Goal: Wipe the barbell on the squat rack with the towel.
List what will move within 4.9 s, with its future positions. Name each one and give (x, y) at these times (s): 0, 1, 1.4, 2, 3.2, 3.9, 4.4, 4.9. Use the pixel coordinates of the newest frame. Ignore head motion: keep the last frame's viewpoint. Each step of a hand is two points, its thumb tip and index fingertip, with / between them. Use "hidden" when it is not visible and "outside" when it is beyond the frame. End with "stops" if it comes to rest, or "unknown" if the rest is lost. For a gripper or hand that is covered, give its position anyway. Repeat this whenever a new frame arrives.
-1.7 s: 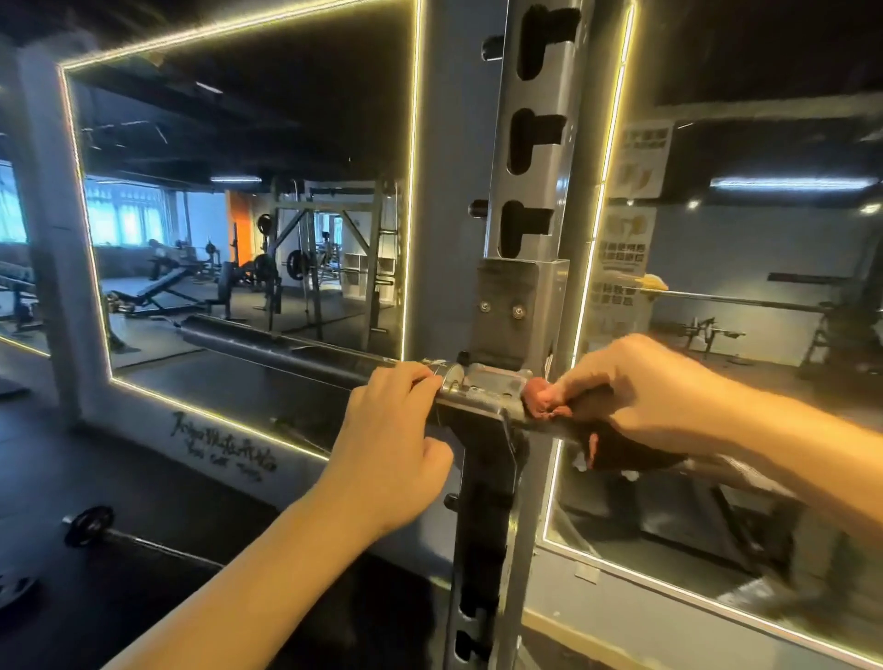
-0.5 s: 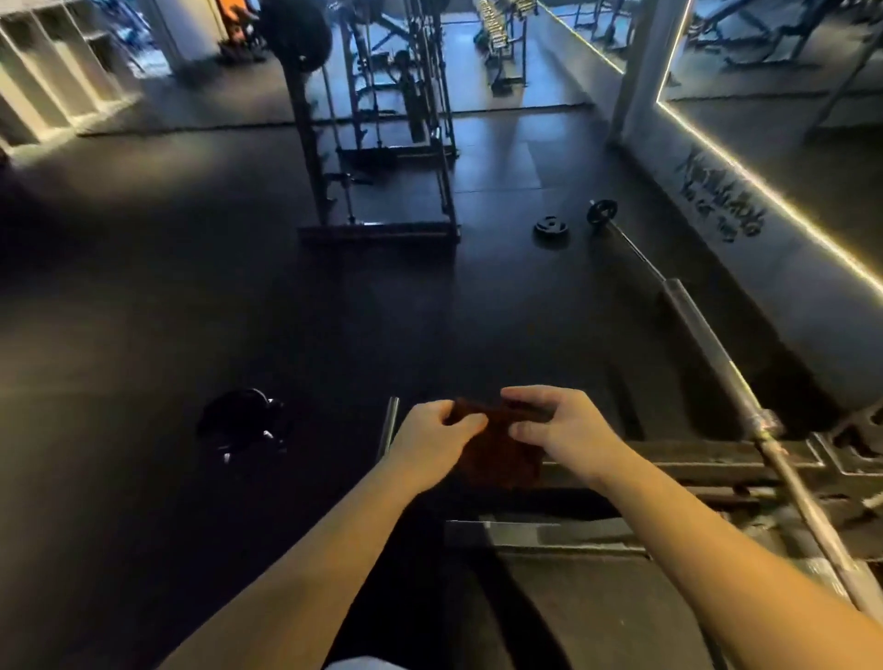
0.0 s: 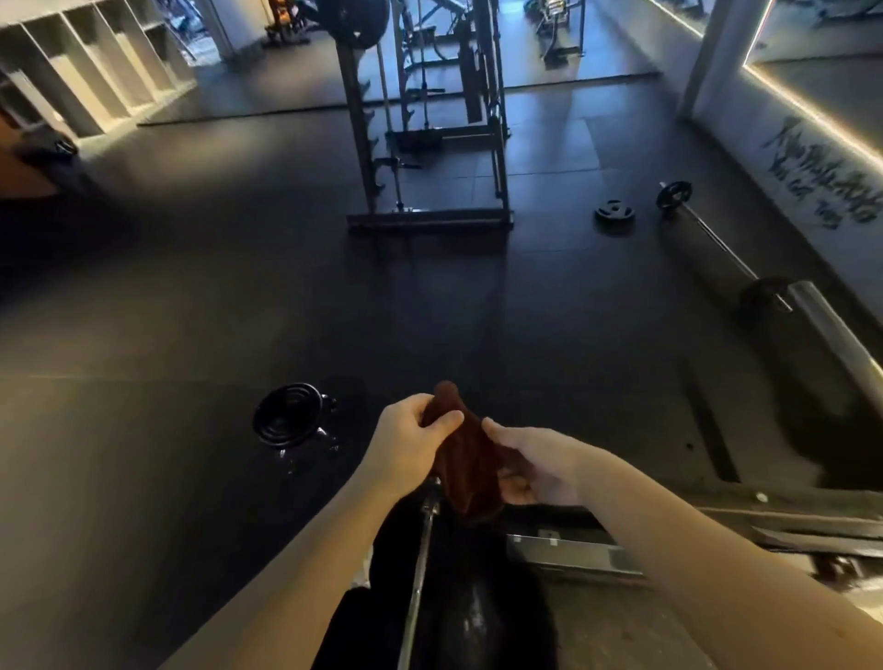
dark red-brown towel: (465, 456) (475, 223) (677, 90) outside outside outside outside outside
left hand: (452, 406)/(454, 408) (471, 203)/(480, 193) (683, 59)/(685, 42) outside outside outside outside outside
right hand: (472, 423)/(467, 450) (494, 221)/(497, 210) (709, 91)/(721, 64) outside outside outside outside outside

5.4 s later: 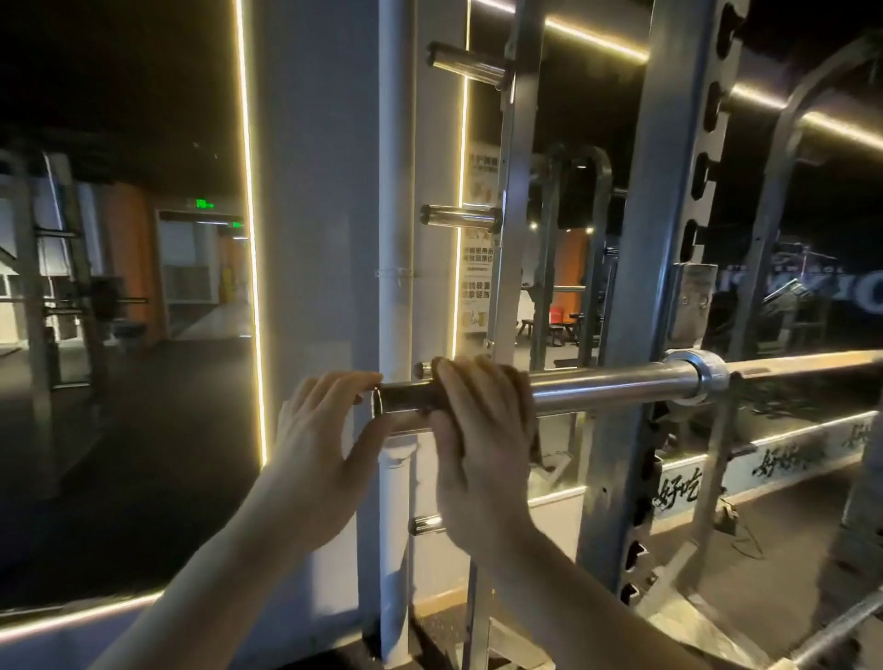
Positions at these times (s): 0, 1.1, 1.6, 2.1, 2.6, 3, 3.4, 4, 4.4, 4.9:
dark red-brown towel: (497, 401) (525, 392) (553, 388) (511, 404) (632, 391) (666, 377) (549, 407) (475, 401) (552, 383) (603, 386)
left hand: (388, 421)/(386, 392) (391, 416)/(393, 390) (407, 415)/(401, 392) (407, 375)/(400, 410) (459, 420)/(445, 395) (467, 423)/(450, 395) (441, 415)/(433, 391) (383, 419)/(389, 392) (408, 428)/(392, 389) (407, 398)/(396, 408)
right hand: (447, 407)/(445, 368) (526, 424)/(525, 380) (554, 406)/(551, 370) (464, 419)/(460, 374) (605, 410)/(613, 362) (669, 413)/(669, 359) (512, 429)/(495, 379) (449, 465)/(441, 407) (577, 423)/(575, 377) (610, 403)/(613, 367)

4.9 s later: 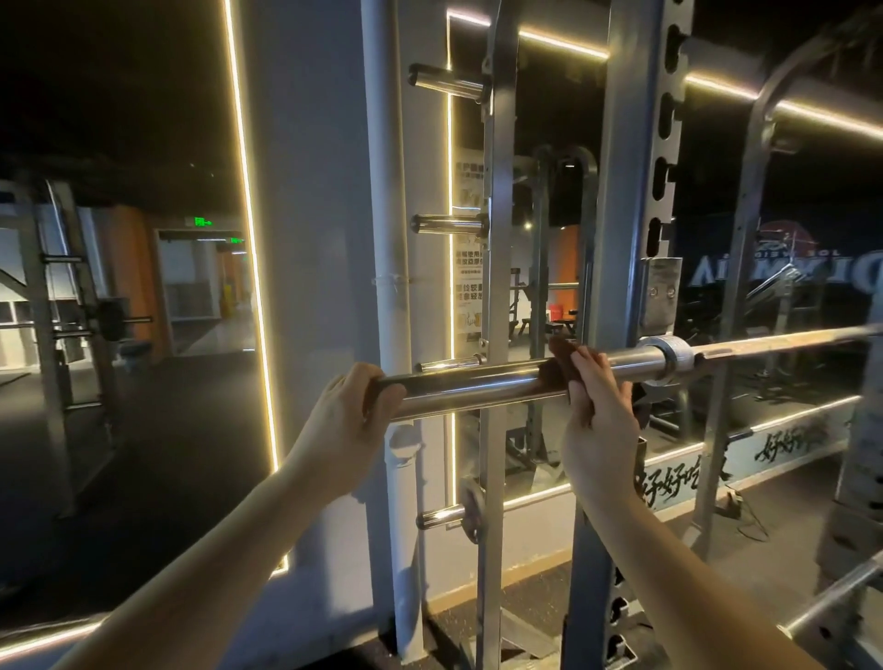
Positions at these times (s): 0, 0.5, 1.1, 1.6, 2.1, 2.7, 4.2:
dark red-brown towel: (570, 372) (436, 382) (485, 381) (526, 369) (645, 361) (548, 394) (509, 373)
left hand: (397, 389)/(389, 399) (379, 374)/(379, 392) (393, 390)/(391, 383) (433, 403)/(425, 384) (433, 405)/(429, 387) (394, 405)/(388, 385) (368, 387)/(379, 385)
right hand: (576, 385)/(578, 354) (456, 413)/(446, 372) (505, 411)/(497, 368) (513, 419)/(506, 375) (613, 401)/(635, 352) (552, 400)/(561, 357) (498, 422)/(504, 366)

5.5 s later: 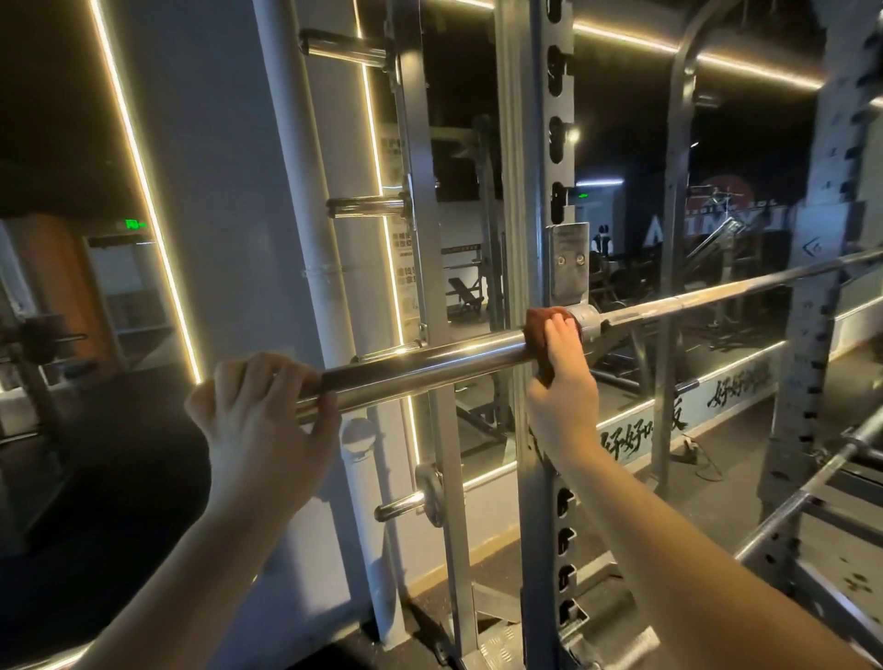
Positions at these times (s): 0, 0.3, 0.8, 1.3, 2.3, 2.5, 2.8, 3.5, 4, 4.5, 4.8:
dark red-brown towel: (546, 338) (456, 353) (492, 361) (538, 332) (389, 376) (378, 383) (312, 412) (290, 408) (305, 394) (437, 368) (354, 385)
left hand: (324, 398)/(308, 389) (320, 397)/(304, 389) (411, 383)/(412, 368) (414, 381)/(414, 363) (237, 417)/(242, 394) (234, 419)/(237, 397) (239, 432)/(246, 402) (257, 383)/(259, 412) (238, 404)/(238, 394) (259, 429)/(256, 396) (259, 424)/(254, 399)
right hand: (531, 378)/(553, 322) (459, 398)/(456, 348) (501, 376)/(507, 330) (540, 347)/(549, 309) (387, 397)/(385, 348) (361, 404)/(379, 347) (314, 430)/(314, 373) (301, 431)/(295, 384) (313, 436)/(298, 386) (433, 387)/(437, 347) (346, 404)/(353, 360)

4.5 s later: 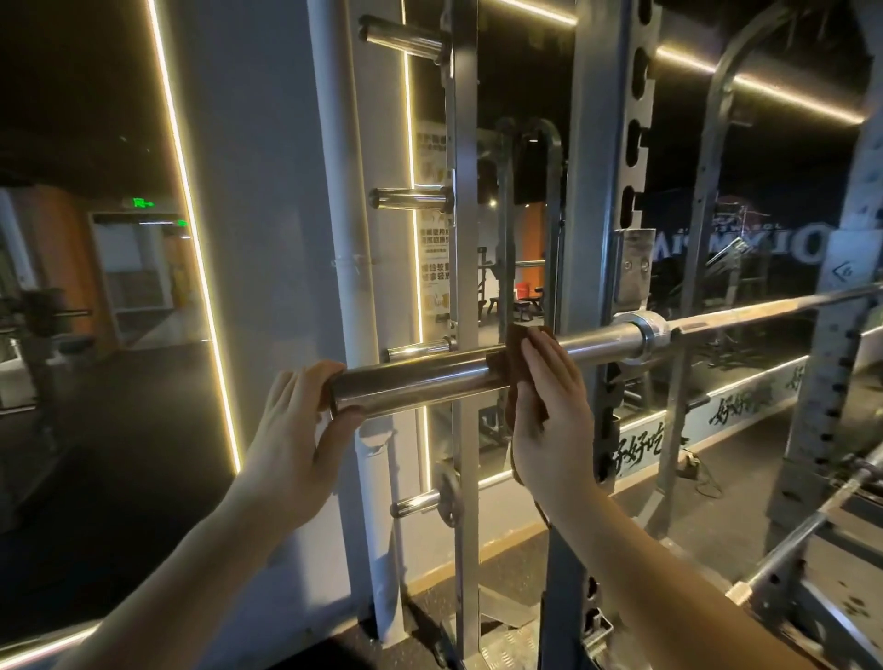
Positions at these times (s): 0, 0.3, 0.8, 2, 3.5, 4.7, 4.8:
dark red-brown towel: (524, 365) (449, 376) (419, 374) (417, 378) (519, 351) (428, 373) (448, 370)
left hand: (357, 416)/(351, 381) (356, 410)/(350, 384) (356, 398)/(349, 383) (361, 392)/(348, 384) (333, 377)/(340, 373) (394, 387)/(387, 380) (394, 386)/(389, 378)
right hand: (519, 384)/(526, 343) (441, 396)/(448, 351) (436, 418)/(424, 365) (422, 414)/(423, 351) (510, 357)/(503, 337) (457, 390)/(444, 355) (473, 392)/(460, 356)

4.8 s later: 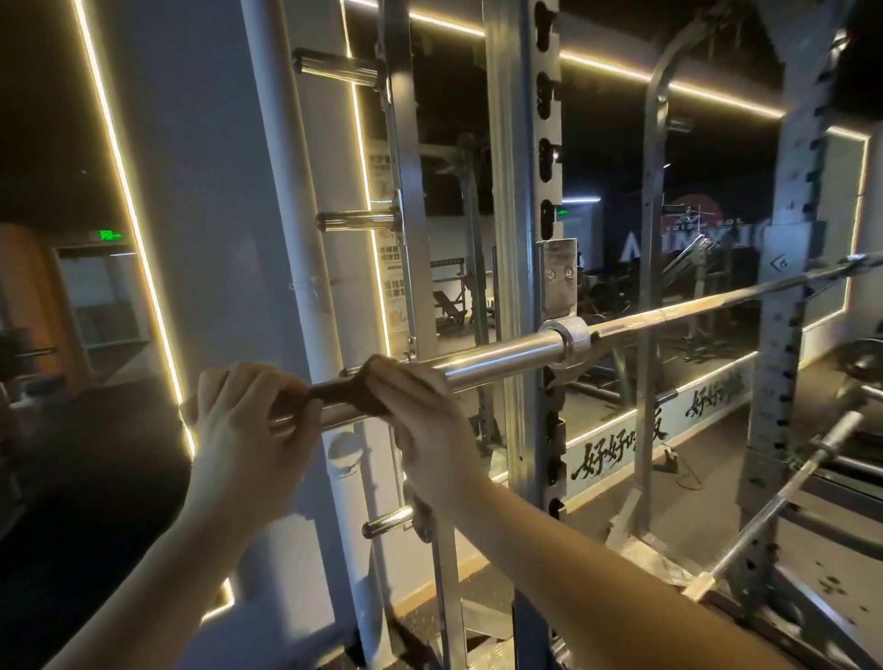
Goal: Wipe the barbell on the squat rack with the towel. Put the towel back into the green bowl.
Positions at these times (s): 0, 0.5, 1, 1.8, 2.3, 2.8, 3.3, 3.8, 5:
dark red-brown towel: (364, 390) (456, 373) (411, 388) (522, 350) (245, 410) (300, 625) outside hidden hidden
left hand: (307, 409)/(298, 402) (270, 438)/(259, 403) (259, 414)/(262, 422) (238, 418)/(244, 409) (219, 429)/(254, 432) (267, 596)/(280, 553) outside unknown
right hand: (391, 409)/(374, 376) (444, 402)/(450, 362) (405, 386)/(411, 354) (528, 357)/(529, 329) (258, 437)/(252, 392) (298, 588)/(297, 576) outside unknown

